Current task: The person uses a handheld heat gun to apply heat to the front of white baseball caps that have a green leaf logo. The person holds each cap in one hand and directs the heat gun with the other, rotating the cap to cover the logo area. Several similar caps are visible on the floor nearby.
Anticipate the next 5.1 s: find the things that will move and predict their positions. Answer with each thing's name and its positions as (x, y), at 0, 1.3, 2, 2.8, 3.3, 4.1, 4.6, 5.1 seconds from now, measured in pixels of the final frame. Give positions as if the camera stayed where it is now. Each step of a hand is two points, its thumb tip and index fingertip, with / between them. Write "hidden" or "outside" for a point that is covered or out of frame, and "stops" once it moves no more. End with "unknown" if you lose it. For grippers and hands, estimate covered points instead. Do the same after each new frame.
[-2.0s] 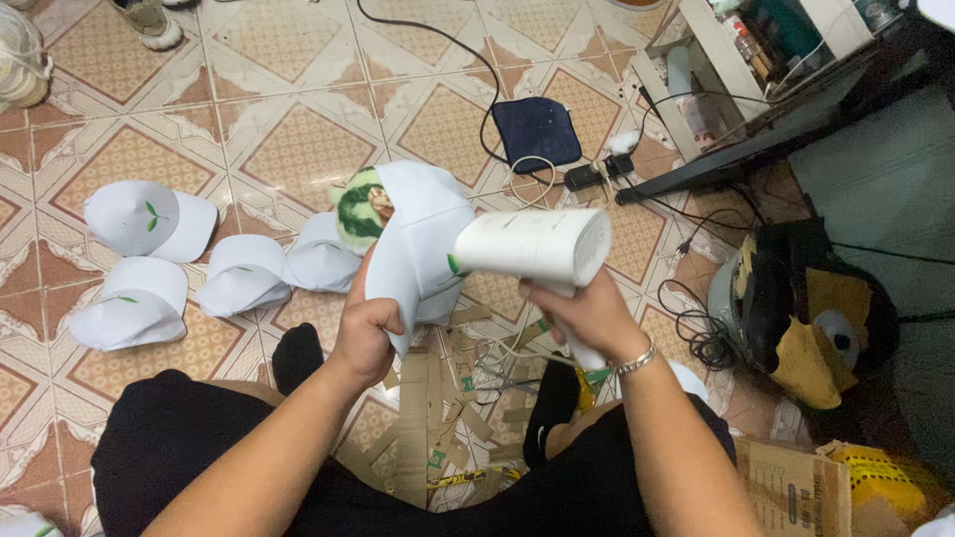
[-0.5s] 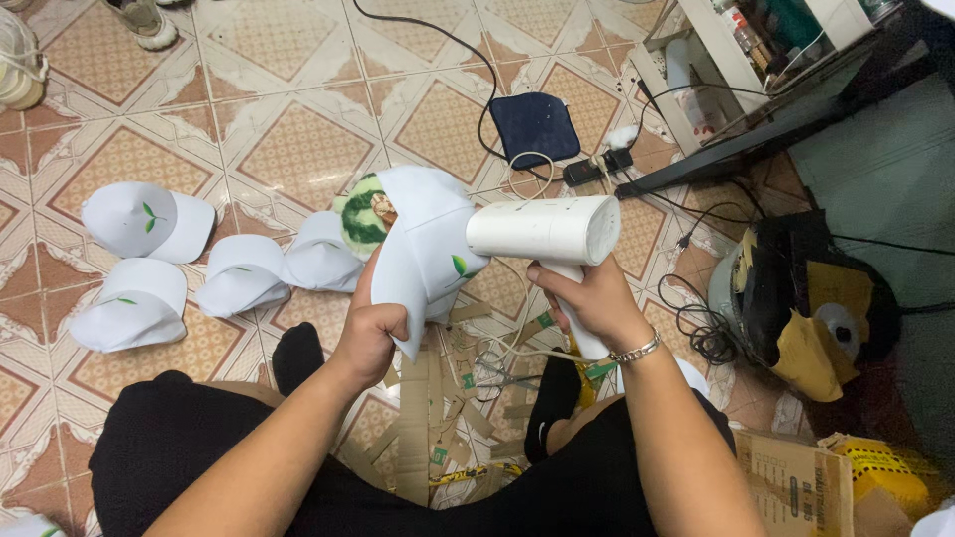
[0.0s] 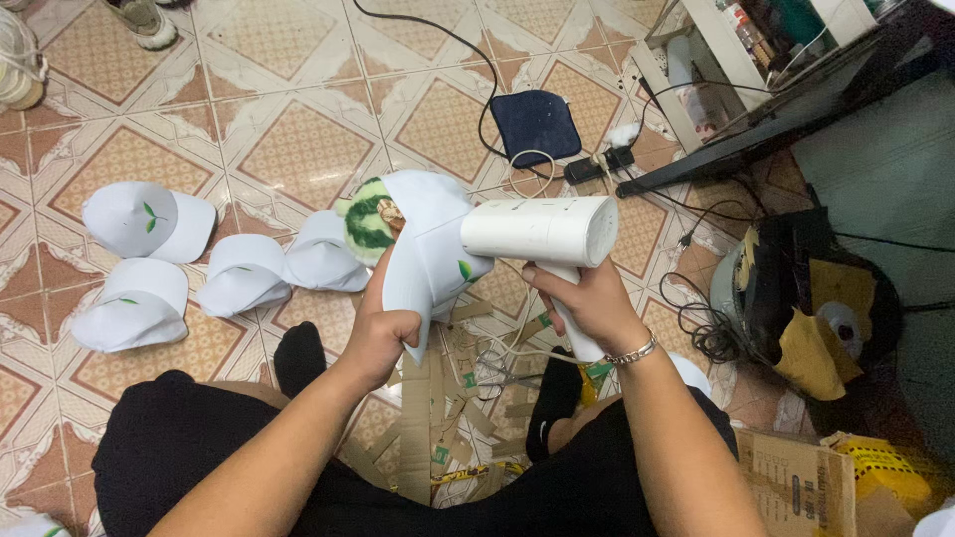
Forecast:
white cap with green leaf logo: (430, 254) (427, 253) (417, 239) (429, 248) (416, 241) (411, 243) (424, 253) (448, 261)
white handheld heat gun: (546, 240) (542, 239) (539, 242) (559, 229) (548, 240) (539, 247) (589, 213) (595, 203)
green watermelon-patterned plush ball: (372, 219) (367, 217) (357, 206) (372, 210) (356, 206) (352, 209) hidden hidden
left hand: (410, 329)/(421, 243) (410, 329)/(411, 239) (403, 323)/(403, 228) (402, 328)/(412, 237) (391, 323)/(398, 229) (389, 324)/(392, 231) (364, 293)/(401, 240) (324, 253)/(411, 234)
right hand: (527, 276)/(534, 256) (524, 274)/(529, 265) (521, 281)/(528, 265) (539, 264)/(544, 251) (529, 277)/(537, 258) (524, 286)/(528, 264) (557, 245)/(567, 242) (567, 225)/(547, 210)

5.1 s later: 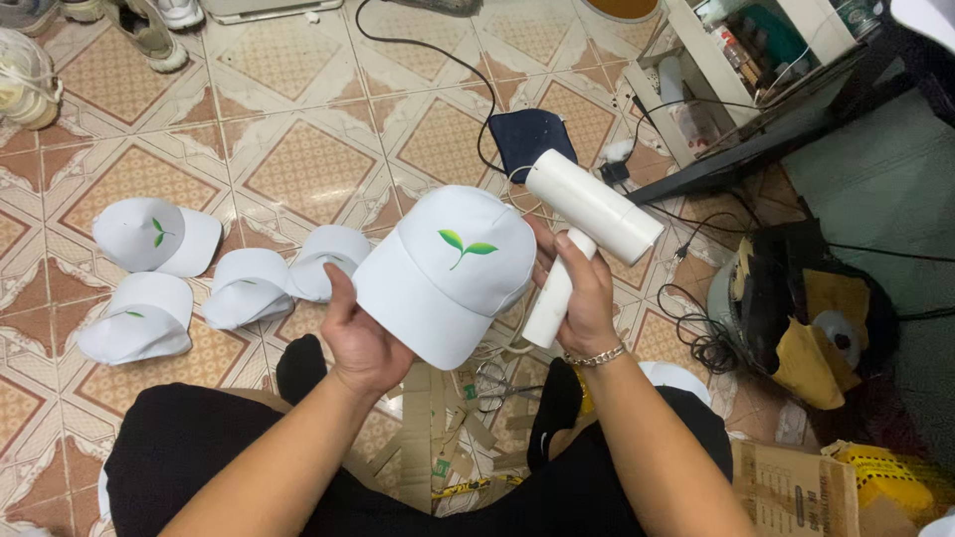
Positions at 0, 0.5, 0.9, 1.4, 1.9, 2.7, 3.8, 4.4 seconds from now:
white cap with green leaf logo: (448, 273) (428, 263) (401, 254) (396, 253) stops
white handheld heat gun: (589, 216) (586, 220) (522, 266) (521, 263) (513, 271) (518, 265) (525, 264) (510, 276)
left hand: (327, 265)/(411, 247) (386, 305)/(403, 261) (395, 305)/(399, 260) (405, 317)/(409, 287) (405, 319)/(412, 300) (402, 323)/(409, 305) stops
right hand: (562, 237)/(544, 223) (554, 247)/(562, 226) (499, 304)/(505, 293) (497, 300)/(501, 294) (489, 309)/(492, 299) (495, 300)/(500, 296) (501, 299)/(507, 296) (490, 314)/(493, 301)

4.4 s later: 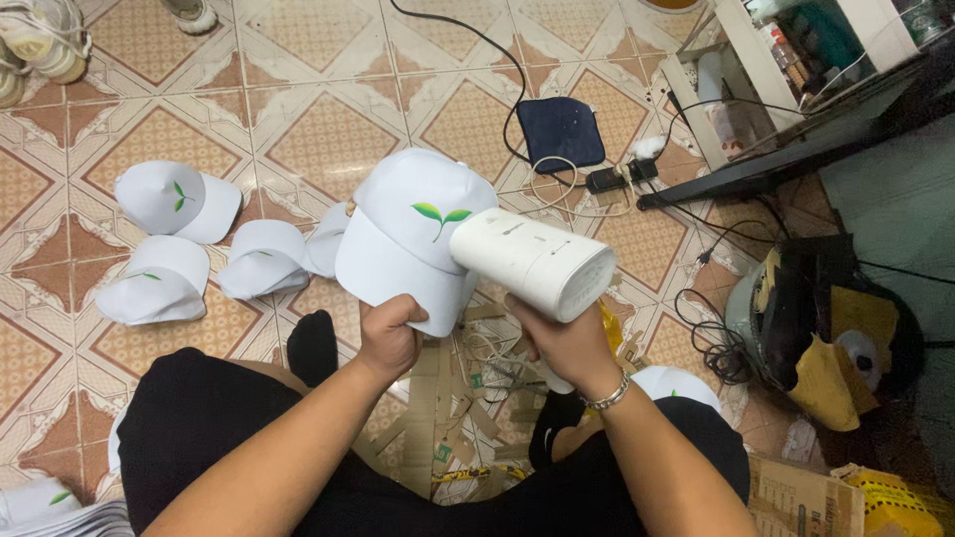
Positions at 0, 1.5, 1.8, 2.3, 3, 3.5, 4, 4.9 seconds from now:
white cap with green leaf logo: (415, 237) (414, 243) (413, 241) (411, 239) (423, 236) (478, 257) (436, 196) (426, 168)
white handheld heat gun: (534, 267) (540, 264) (529, 268) (545, 260) (575, 245) (633, 222) (627, 228) (529, 229)
left hand: (417, 311)/(425, 289) (404, 308)/(411, 283) (402, 302)/(411, 280) (404, 303)/(405, 261) (386, 286)/(400, 247) (353, 237)/(437, 227) (414, 261)/(418, 197) (418, 219)/(427, 192)
right hand: (512, 305)/(514, 291) (515, 303)/(520, 293) (507, 305)/(513, 294) (517, 299)/(524, 291) (545, 269)/(548, 275) (602, 242)/(580, 226) (585, 243)/(597, 233) (502, 255)/(502, 254)

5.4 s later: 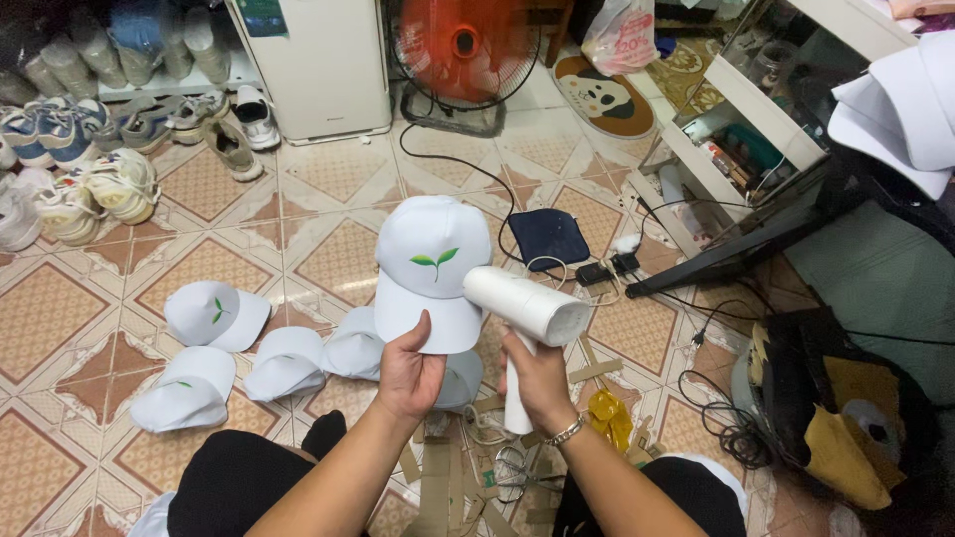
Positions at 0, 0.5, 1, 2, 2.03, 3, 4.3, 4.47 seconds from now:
left hand: (421, 313)/(432, 288) (427, 318)/(435, 293) (433, 321)/(439, 297) (438, 324)/(441, 297) stops

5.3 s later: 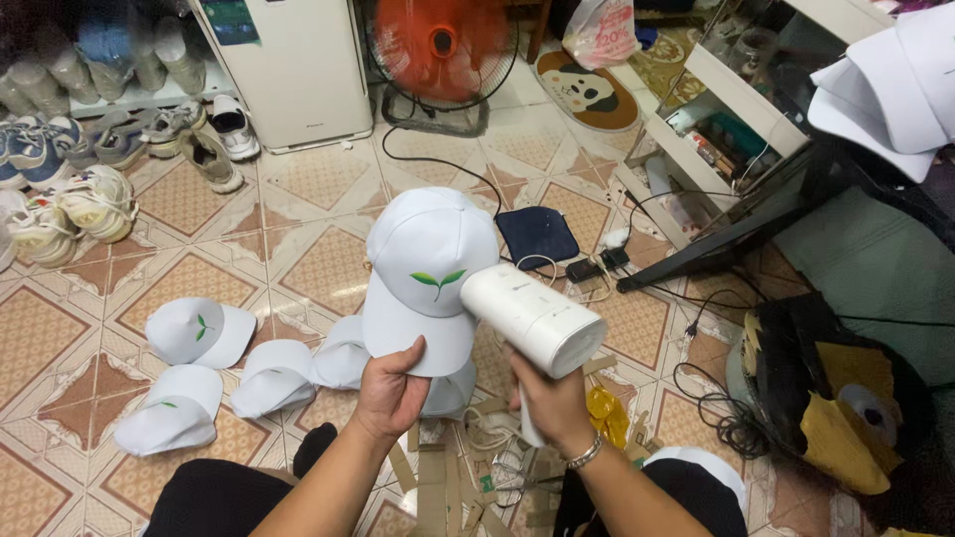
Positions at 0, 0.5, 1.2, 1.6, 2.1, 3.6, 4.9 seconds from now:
white cap with green leaf logo: (427, 279) (425, 283) (427, 289) (436, 296) (437, 301) (433, 316) (433, 313)
white handheld heat gun: (533, 324) (513, 335) (506, 334) (531, 318) (541, 309) (518, 342) (537, 316)
left hand: (418, 340)/(427, 307) (418, 342)/(427, 311) (421, 341)/(428, 313) (428, 346)/(436, 314) (432, 352)/(435, 318) (431, 360)/(438, 330) (433, 360)/(433, 326)
right hand: (508, 358)/(510, 346) (494, 374)/(496, 354) (486, 371)/(489, 350) (506, 350)/(509, 334) (517, 338)/(519, 328) (495, 374)/(501, 368) (509, 344)/(513, 337)

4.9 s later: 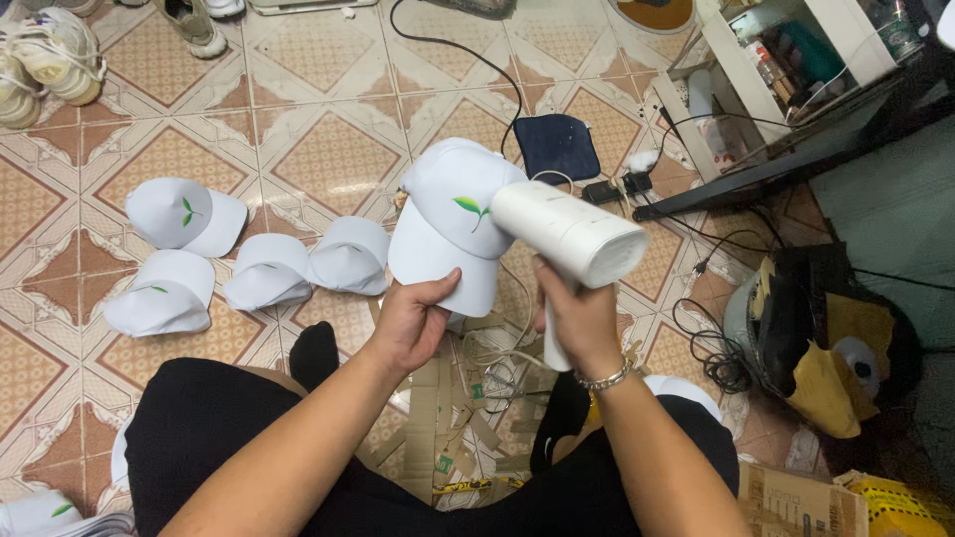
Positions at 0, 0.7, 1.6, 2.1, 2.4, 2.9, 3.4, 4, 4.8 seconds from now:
white cap with green leaf logo: (454, 224) (447, 246) (448, 254) (437, 254) (432, 253) (434, 255) (432, 254) (433, 244) (427, 240)
white handheld heat gun: (569, 239) (585, 235) (579, 242) (564, 250) (547, 263) (557, 257) (556, 258) (554, 260) (538, 264)
left hand: (451, 274)/(450, 239) (397, 249)/(425, 226) (405, 273)/(436, 240) (397, 284)/(424, 248) (396, 285)/(422, 247) (399, 286)/(424, 249) (399, 286)/(424, 248) (399, 291)/(423, 248) (401, 293)/(420, 253)
right hand: (535, 266)/(538, 259) (553, 254)/(557, 252) (553, 266)/(554, 264) (540, 284)/(543, 274) (527, 297)/(530, 283) (535, 288)/(535, 273) (531, 293)/(531, 277) (529, 294)/(531, 280) (518, 302)/(522, 290)

